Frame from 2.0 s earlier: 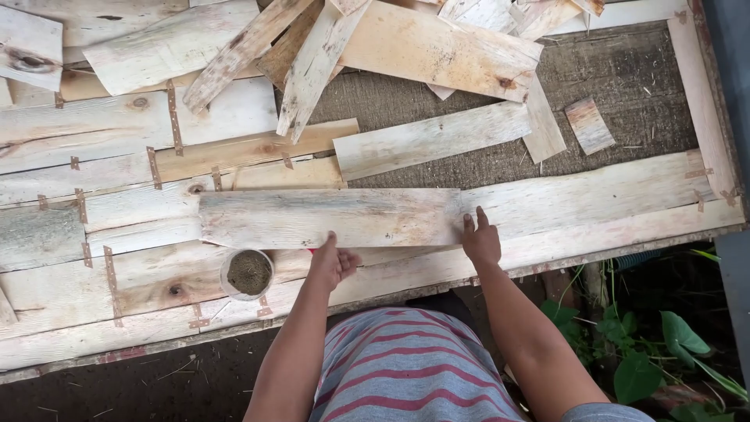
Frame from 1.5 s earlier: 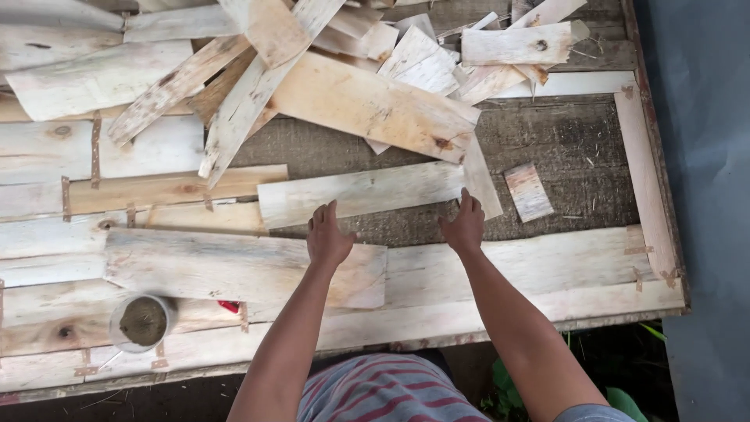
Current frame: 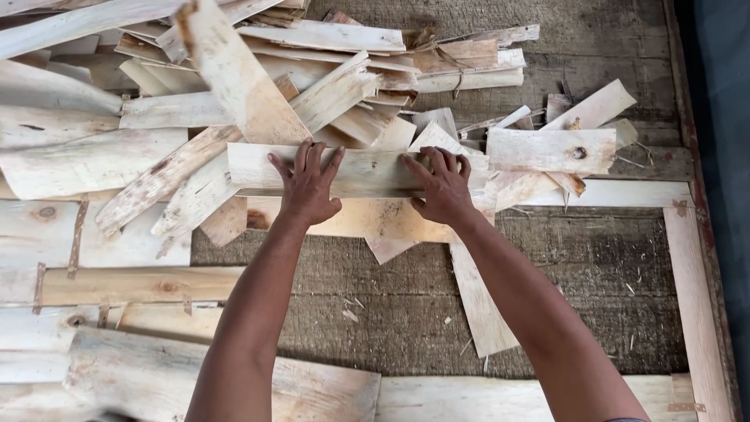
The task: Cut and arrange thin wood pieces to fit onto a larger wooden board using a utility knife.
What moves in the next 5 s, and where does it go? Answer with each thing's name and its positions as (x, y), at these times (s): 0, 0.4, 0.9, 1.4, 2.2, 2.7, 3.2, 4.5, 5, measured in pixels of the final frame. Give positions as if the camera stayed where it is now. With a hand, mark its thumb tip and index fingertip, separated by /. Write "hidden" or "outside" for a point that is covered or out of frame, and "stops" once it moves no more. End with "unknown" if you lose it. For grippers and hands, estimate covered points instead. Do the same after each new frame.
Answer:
long pale veneer strip: (357, 171) (339, 110) (344, 94) (350, 98) (350, 98) (350, 98) (350, 98) (350, 98) (264, 99)
wide yellowish veneer with brown knots: (369, 219) (369, 219) (369, 219) (381, 206) (361, 174) (385, 159) (389, 168) (389, 168) (421, 102)
narrow beige veneer strip: (482, 293) (482, 293) (482, 293) (482, 293) (482, 293) (482, 293) (482, 293) (482, 293) (492, 256)
wide veneer with dark ragged end: (240, 76) (174, 81) (175, 93) stops
small pinkish veneer scrap: (388, 247) (388, 247) (388, 247) (388, 247) (388, 247) (388, 247) (388, 247) (388, 247) (378, 215)
narrow brown-mottled veneer strip: (164, 178) (135, 152) (130, 159) stops
pointed speckled veneer strip: (211, 188) (204, 144) (210, 155) stops
left hand: (334, 203)/(342, 152) (317, 142)/(329, 90) (335, 148)/(332, 107) (329, 258)/(315, 246) (343, 229)/(345, 225) (358, 226)/(348, 224) (346, 201)/(335, 204) (361, 239)/(366, 244) (359, 223)/(363, 222)
right hand: (414, 202)/(405, 159) (394, 149)/(387, 101) (395, 182)/(396, 135) (421, 210)/(422, 163) (445, 215)/(453, 210) (455, 177)/(468, 152) (412, 241)/(410, 189) (435, 236)/(454, 219) (460, 206)/(437, 212)

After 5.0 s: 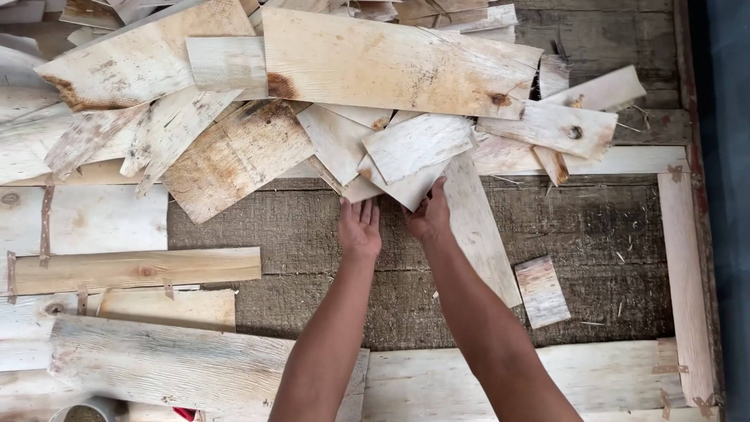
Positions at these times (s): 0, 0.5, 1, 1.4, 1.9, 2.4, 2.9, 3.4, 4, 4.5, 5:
wide yellowish veneer with brown knots: (401, 64) (397, 57) (393, 98) (393, 98) (393, 98) (393, 98) (393, 98) (393, 98) (393, 98) (393, 98) (421, 96)
small rectangular veneer offcut: (541, 292) (541, 292) (541, 292) (541, 292) (541, 292) (525, 295) (459, 89) (457, 69) stops
brown stained veneer piece: (238, 159) (238, 159) (238, 159) (238, 159) (238, 159) (238, 159) (238, 159) (238, 159) (246, 190) (269, 242) (251, 213)
narrow beige veneer strip: (480, 229) (541, 178) (560, 150) (581, 124) (567, 141) stops
white veneer piece with knothole: (551, 128) (576, 102) (576, 93) (593, 73) (591, 81) (590, 88) (588, 94) stops
short white veneer piece: (418, 145) (422, 118) (431, 125) (431, 125) (431, 125) (431, 125) hidden hidden hidden hidden hidden
left hand: (342, 199)/(346, 198) (356, 136)/(362, 144) (363, 134)/(378, 142) (379, 131)/(395, 141) (424, 251)/(430, 254) (429, 285)/(434, 288) (366, 201)/(377, 202) (220, 212)/(236, 208) (215, 224)/(222, 226) (233, 269)/(233, 271) (207, 246)/(209, 247)
right hand: (447, 177)/(424, 185) (449, 116)/(452, 127) (516, 130)/(491, 138) (546, 124)/(537, 135) (556, 255)/(575, 254) (520, 281)/(549, 284) (471, 120)/(463, 117) (323, 165)/(325, 167) (308, 195)/(310, 199) (336, 240)/(339, 252) (356, 153)/(355, 158)

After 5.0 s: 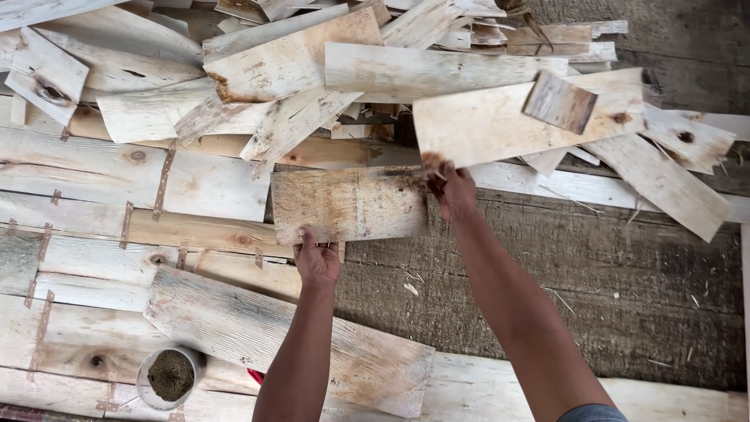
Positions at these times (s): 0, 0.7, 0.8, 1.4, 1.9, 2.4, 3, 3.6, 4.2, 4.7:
long gray-streaked veneer strip: (284, 342) (284, 342) (284, 342) (284, 342) (284, 342) (284, 342) (284, 342) (285, 335) (310, 262) (473, 315)
wide yellowish veneer with brown knots: (527, 120) (542, 103) (542, 103) (542, 103) (542, 103) (542, 103) (542, 103) (542, 103) (542, 103) hidden
brown stained veneer piece: (349, 205) (395, 230) (404, 254) (352, 288) (185, 183) (128, 53) (123, 82) hidden hidden hidden
left hand: (301, 230)/(301, 231) (336, 245)/(337, 245) (368, 268)/(360, 267) (337, 297)/(334, 294) (179, 206)/(185, 215) (119, 98)/(131, 89) (205, 232)/(215, 219) (263, 360)/(265, 348) (324, 378)/(321, 371) (311, 359)/(315, 351)
right hand: (452, 164)/(447, 168) (449, 227)/(458, 221) (463, 254)/(464, 247) (422, 313)/(421, 304) (281, 212)/(285, 204) (214, 78)/(236, 72) (314, 233)/(321, 225) (321, 399)/(320, 331) (384, 321)/(379, 323) (440, 339)/(441, 339)

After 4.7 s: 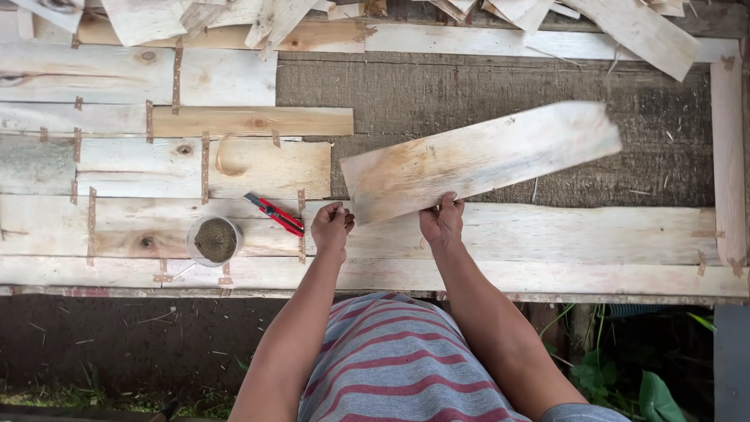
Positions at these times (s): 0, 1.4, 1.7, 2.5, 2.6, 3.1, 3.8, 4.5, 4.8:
long gray-streaked veneer strip: (480, 159) (452, 164) stops
left hand: (340, 209)/(343, 205) (370, 179)/(360, 141) (403, 173)/(394, 128) (409, 179)/(396, 138) (408, 179)/(396, 138) (408, 183)/(396, 138) (409, 182)/(396, 139) (409, 184)/(394, 140) (405, 182)/(389, 140)
right hand: (453, 191)/(454, 192) (432, 195)/(446, 169) (445, 168)/(461, 131) (440, 179)/(449, 135) (440, 179)/(449, 135) (437, 182)/(448, 139) stops

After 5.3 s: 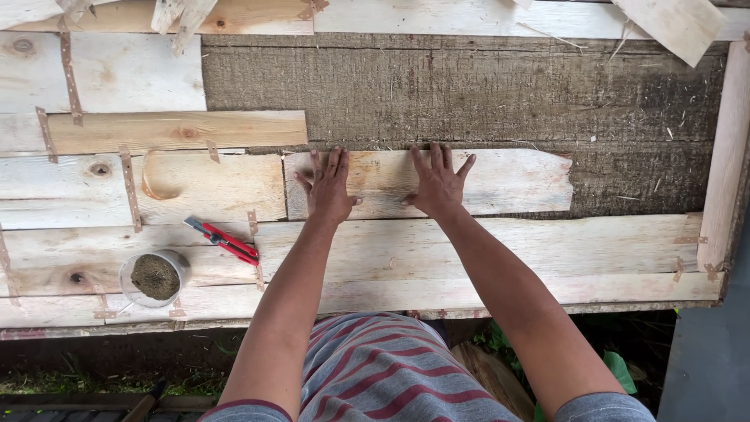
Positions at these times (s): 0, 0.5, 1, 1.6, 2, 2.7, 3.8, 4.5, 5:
plastic cup of brown paste: (155, 278) (155, 278) (155, 278) (155, 278) (155, 278) (155, 278) (205, 234) (354, 219) (354, 219)
red utility knife: (224, 240) (224, 240) (224, 240) (224, 240) (224, 240) (224, 240) (272, 214) (472, 222) (581, 208)
left hand: (359, 202)/(346, 152) (358, 201)/(344, 152) (366, 221)/(345, 154) (367, 221)/(347, 156) (363, 219)/(341, 157) (291, 228)/(273, 203) (225, 252)/(234, 258) (404, 245)/(415, 256) (520, 210)/(515, 178)
right hand: (404, 201)/(413, 149) (399, 198)/(411, 146) (421, 197)/(438, 164) (454, 187)/(480, 156) (451, 188)/(477, 155) (358, 221)/(357, 193) (275, 236)/(285, 238) (469, 244)/(467, 245) (578, 232)/(571, 230)

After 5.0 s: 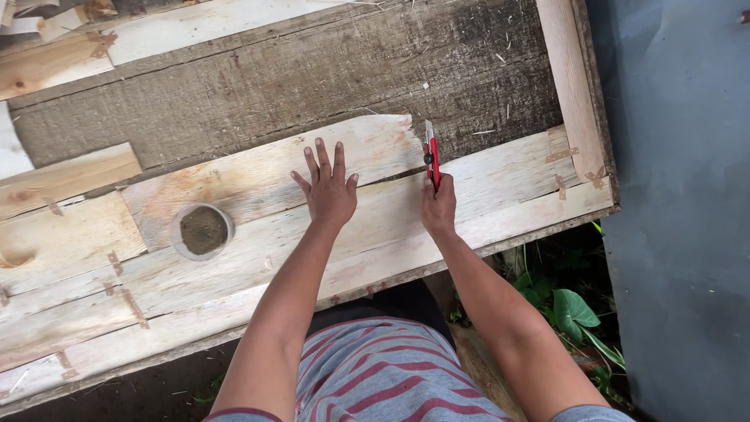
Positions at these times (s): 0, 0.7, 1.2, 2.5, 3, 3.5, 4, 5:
red utility knife: (432, 156) (422, 149) (375, 139) (363, 136) (370, 158) (376, 186) (381, 194) (365, 134)
left hand: (353, 174)/(339, 145) (368, 150)/(351, 123) (353, 149)/(349, 124) stops
right hand: (430, 179)/(429, 180) (422, 164)/(425, 158) (380, 164)/(382, 137) (369, 162)/(375, 155) (374, 185)/(381, 180) (382, 211)/(386, 211) (387, 217)/(392, 217) (369, 154)/(375, 156)

